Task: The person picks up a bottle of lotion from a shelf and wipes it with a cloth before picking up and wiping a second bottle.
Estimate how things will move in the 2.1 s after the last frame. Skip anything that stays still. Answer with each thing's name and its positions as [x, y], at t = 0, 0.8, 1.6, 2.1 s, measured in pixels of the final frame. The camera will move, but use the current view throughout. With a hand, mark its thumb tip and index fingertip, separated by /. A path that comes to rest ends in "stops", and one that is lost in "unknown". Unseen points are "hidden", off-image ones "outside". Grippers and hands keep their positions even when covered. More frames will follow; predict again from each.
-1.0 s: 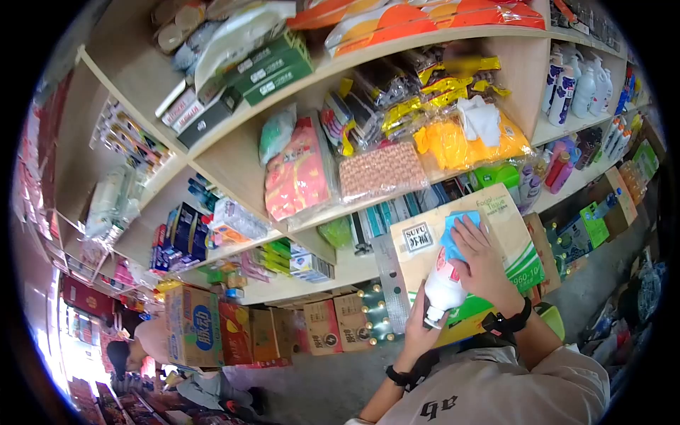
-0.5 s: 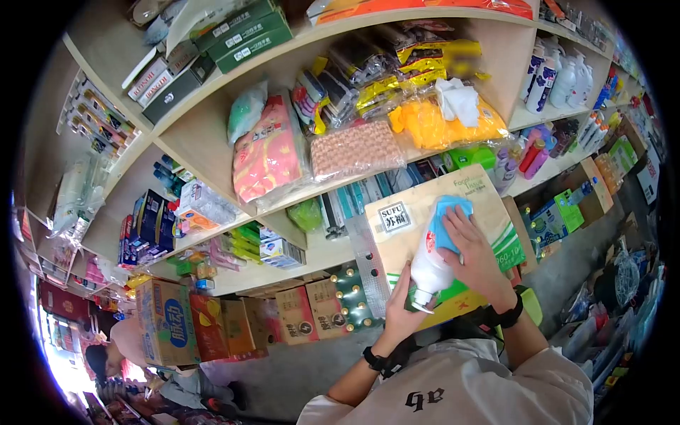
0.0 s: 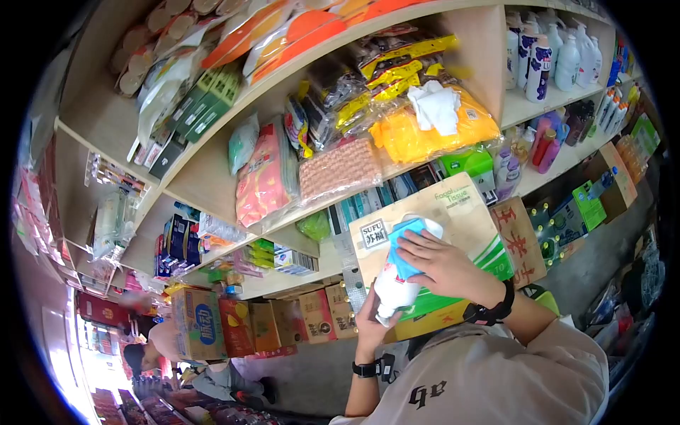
white lotion pump bottle: [403, 273] [396, 270] [421, 260] [419, 260]
blue cloth: [406, 246] [408, 251] [421, 245] [421, 245]
right hand: [411, 283]/[399, 251] [433, 268]/[418, 236] [491, 140]/[498, 129] [484, 130]/[490, 137]

